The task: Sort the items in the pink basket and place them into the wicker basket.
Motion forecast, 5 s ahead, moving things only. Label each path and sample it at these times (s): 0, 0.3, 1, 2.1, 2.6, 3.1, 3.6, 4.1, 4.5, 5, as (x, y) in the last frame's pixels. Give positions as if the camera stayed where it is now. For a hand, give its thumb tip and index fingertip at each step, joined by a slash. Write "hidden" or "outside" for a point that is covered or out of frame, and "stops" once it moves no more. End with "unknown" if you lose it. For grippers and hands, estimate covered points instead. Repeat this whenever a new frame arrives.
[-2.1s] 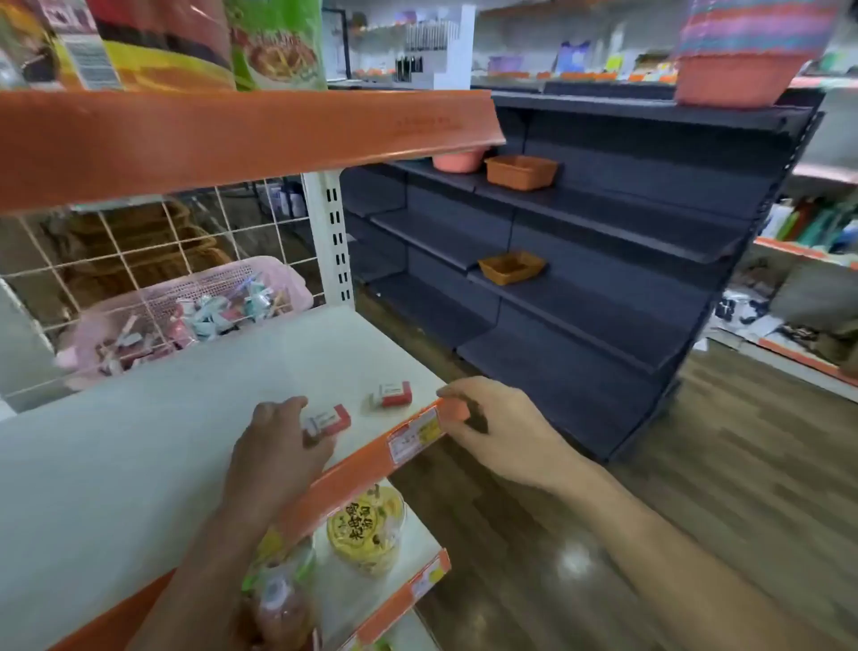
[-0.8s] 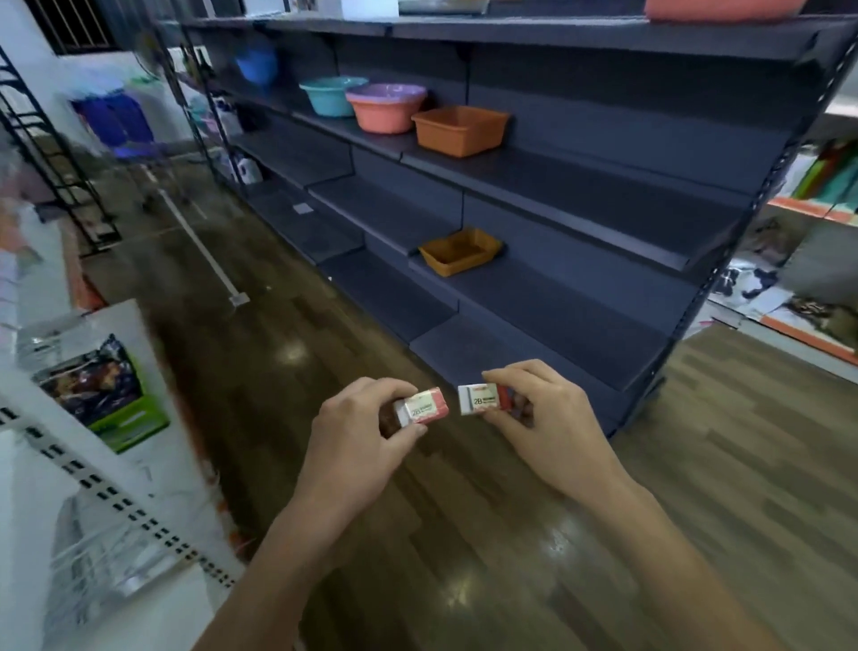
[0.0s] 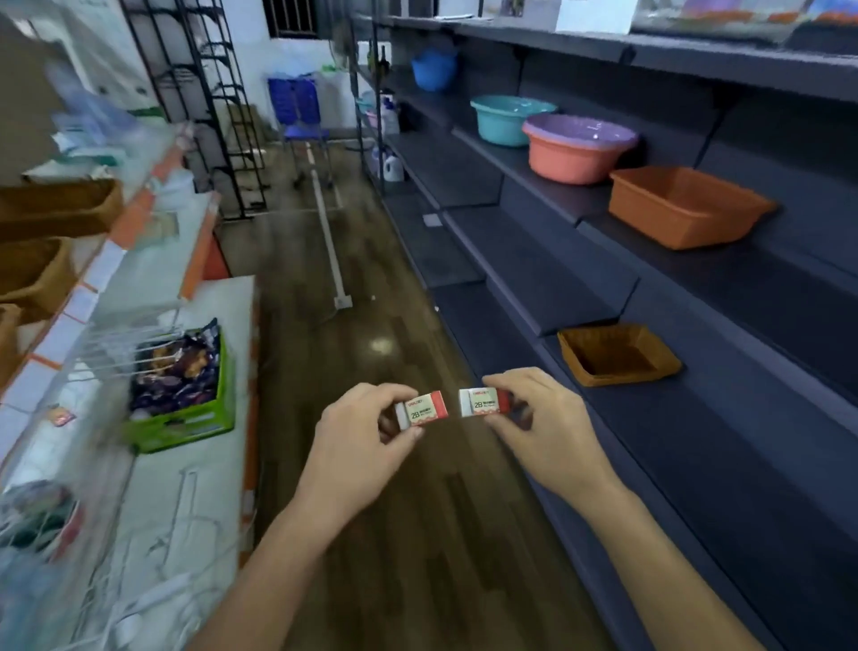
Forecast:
red and white eraser: (422, 409) (346, 319) (63, 297) hidden outside stops
red and white eraser: (483, 401) (390, 300) (114, 267) hidden outside stops
left hand: (423, 431)/(423, 396) (349, 323)/(347, 299) (69, 283)/(52, 266) outside outside outside outside outside outside outside
right hand: (483, 415)/(478, 378) (391, 302)/(383, 276) (119, 261)/(97, 247) outside outside outside outside outside outside outside

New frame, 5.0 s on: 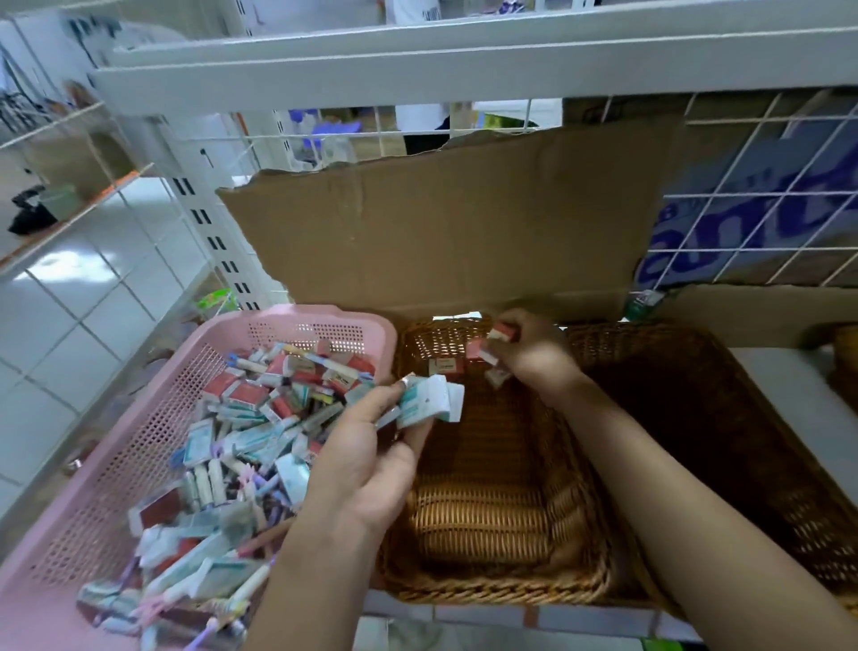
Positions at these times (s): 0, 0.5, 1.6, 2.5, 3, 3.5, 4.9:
bunch of teal and white erasers: (426, 400) (427, 406) (486, 436) (477, 523) stops
pair of red erasers: (491, 342) (483, 363) stops
left hand: (408, 380)/(409, 372) (410, 386)/(423, 366) (470, 407)/(486, 387) (455, 363)/(457, 341) (364, 404)/(380, 376) (262, 514)/(237, 434) (289, 373)/(334, 365)
right hand: (482, 341)/(486, 321) (439, 415)/(429, 385) (470, 436)/(460, 384) (464, 474)/(455, 433) (393, 424)/(386, 402) (282, 479)/(248, 415) (274, 417)/(298, 339)

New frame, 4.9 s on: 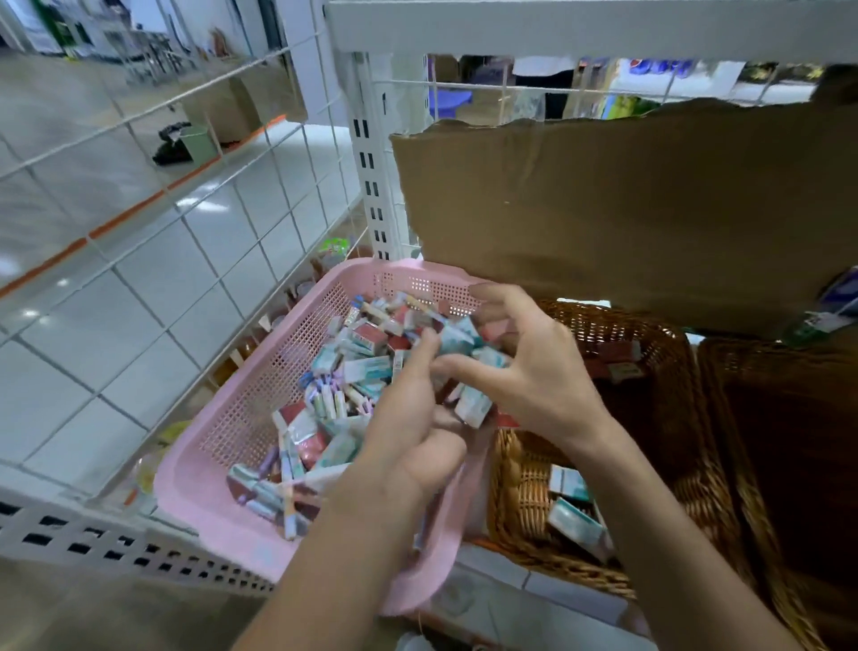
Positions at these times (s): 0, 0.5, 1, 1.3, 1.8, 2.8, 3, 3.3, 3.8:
handful of teal and white erasers: (469, 365) (567, 395) (610, 441) (590, 490) stops
small red erasers: (501, 419) (579, 448) (651, 475) (659, 443) (595, 384) stops
blue pen with purple top: hidden hidden hidden hidden hidden hidden hidden (374, 357) (446, 341)
pink pen: hidden hidden hidden hidden hidden hidden hidden (352, 388) (304, 360)
handful of teal and white erasers: hidden hidden hidden hidden hidden hidden (359, 401) (360, 392) (361, 373)
left hand: (445, 321)/(486, 322) (606, 424)/(587, 379) (618, 450)/(610, 413) (581, 439)/(596, 437) (548, 395)/(568, 387) (358, 468)/(360, 388) (351, 427)/(347, 379) (348, 397)/(352, 374) (364, 354)/(382, 351)
right hand: (434, 360)/(460, 291) (602, 313)/(586, 380) (608, 371)/(605, 388) (624, 360)/(620, 369) (587, 313)/(575, 313) (424, 424)/(384, 388) (427, 401)/(393, 389) (390, 367)/(389, 354) (439, 298)/(407, 309)

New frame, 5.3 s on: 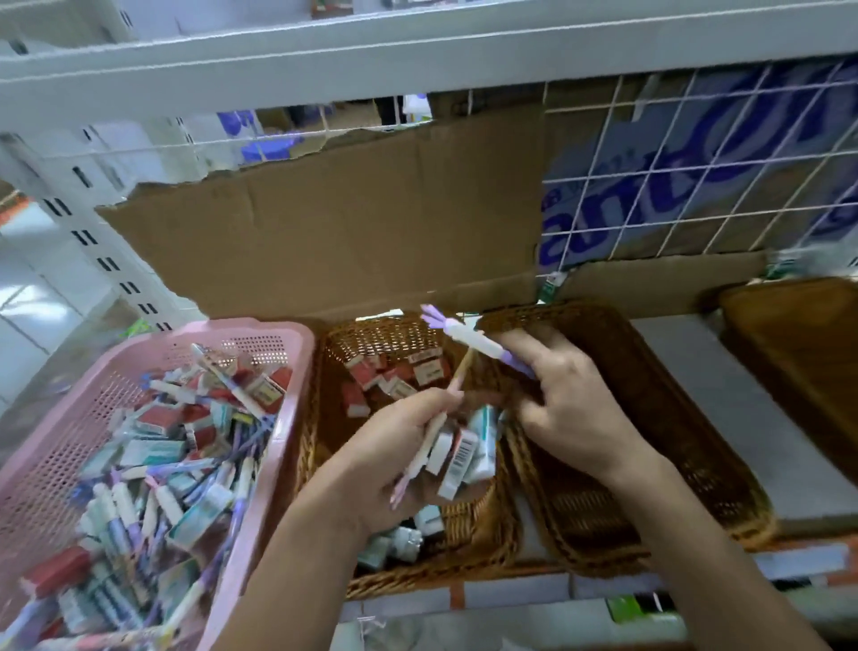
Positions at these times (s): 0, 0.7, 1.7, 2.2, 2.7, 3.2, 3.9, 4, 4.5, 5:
blue pen with purple top: (476, 341) (575, 399) hidden hidden hidden hidden hidden hidden hidden hidden
pink pen: (433, 430) (560, 381) (512, 383) stops
handful of teal and white erasers: (465, 452) (494, 408) (399, 378) (385, 345) (385, 345) (398, 345) (424, 389) (436, 430) (448, 486) (448, 486)
teal and white eraser: hidden hidden (313, 468) (308, 444) (359, 414) (450, 515) stops
red eraser with barcode: (441, 450) hidden (340, 450) (329, 418) (325, 402) (322, 385) (358, 355) (369, 348) hidden hidden
left hand: (464, 399)/(492, 412) (513, 388)/(505, 374) (329, 409)/(360, 398) (306, 376)/(337, 379) (325, 388)/(343, 366) (345, 393)/(334, 362) (368, 356)/(365, 347) (377, 347)/(374, 350) (289, 392)/(297, 364) (137, 541)/(102, 480)
right hand: (499, 383)/(477, 347) (571, 409)/(577, 411) (409, 348)/(407, 348) (400, 353)/(386, 346) (374, 401)/(357, 401) (409, 350)/(379, 314) (415, 379)/(421, 372) (421, 423)/(431, 419) (323, 400)/(321, 393) (205, 422)/(191, 373)

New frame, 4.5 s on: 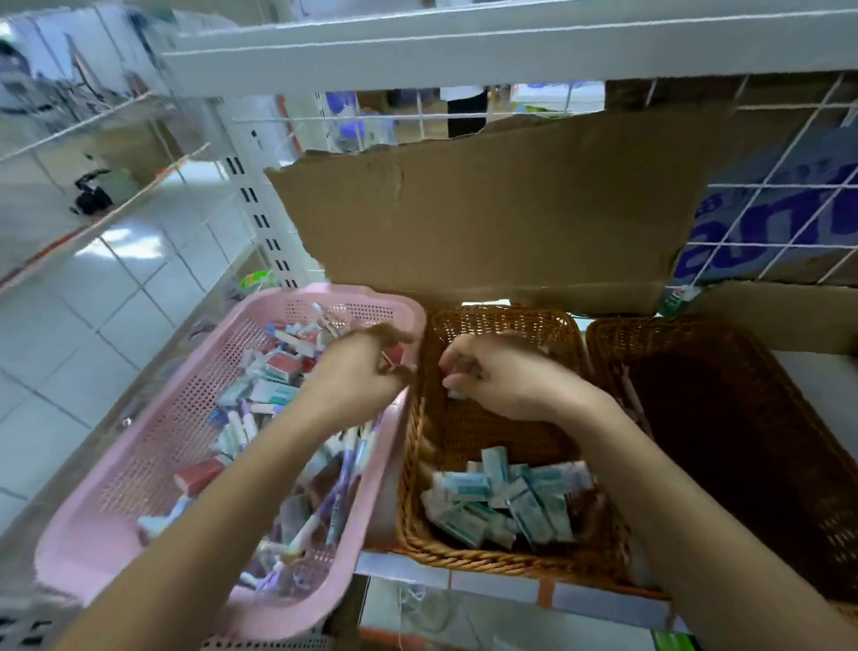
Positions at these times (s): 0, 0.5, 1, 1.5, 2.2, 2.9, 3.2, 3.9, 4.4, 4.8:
handful of red and white erasers: hidden hidden hidden (280, 363) (294, 346) (508, 353) (512, 364) stops
left hand: (409, 363)/(416, 338) (264, 470)/(237, 411) (266, 413)/(261, 371) (237, 389)/(242, 359) (256, 319)/(305, 328) (442, 353)/(439, 350) (452, 353)/(450, 340) (318, 413)/(309, 373) (310, 428)/(275, 359) (309, 441)/(275, 379)
right hand: (440, 376)/(436, 369) (324, 377)/(315, 331) (275, 410)/(261, 345) (309, 356)/(289, 333) (281, 337)/(265, 295) (494, 332)/(502, 333) (500, 329)/(512, 295) (357, 351)/(346, 339) (345, 414)/(332, 352) (341, 422)/(318, 362)

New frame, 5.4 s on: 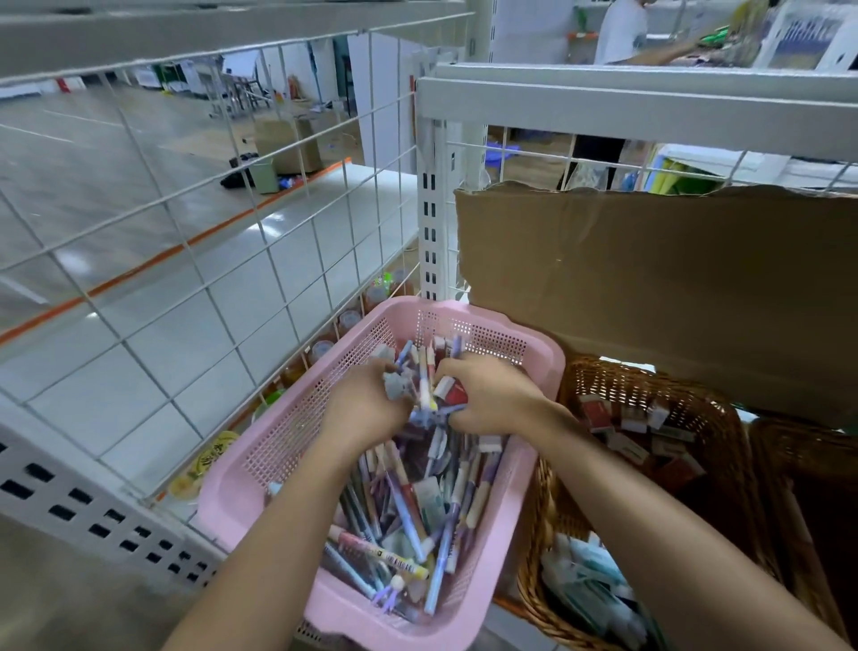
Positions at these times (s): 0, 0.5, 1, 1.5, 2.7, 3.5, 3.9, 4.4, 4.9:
bunch of purple pens: (432, 409) (493, 380) (600, 428) (755, 450) outside outside outside outside hidden
bunch of red and white erasers: (452, 392) (536, 366) (650, 413) (793, 405) outside outside outside outside (686, 386)
left hand: (404, 393)/(402, 370) (487, 338)/(510, 364) (569, 382)/(595, 399) (723, 438)/(766, 439) outside outside outside outside (567, 434)/(570, 400)
right hand: (444, 413)/(437, 382) (507, 396)/(496, 365) (594, 424)/(608, 410) (740, 393)/(777, 414) outside outside outside outside (687, 392)/(673, 363)

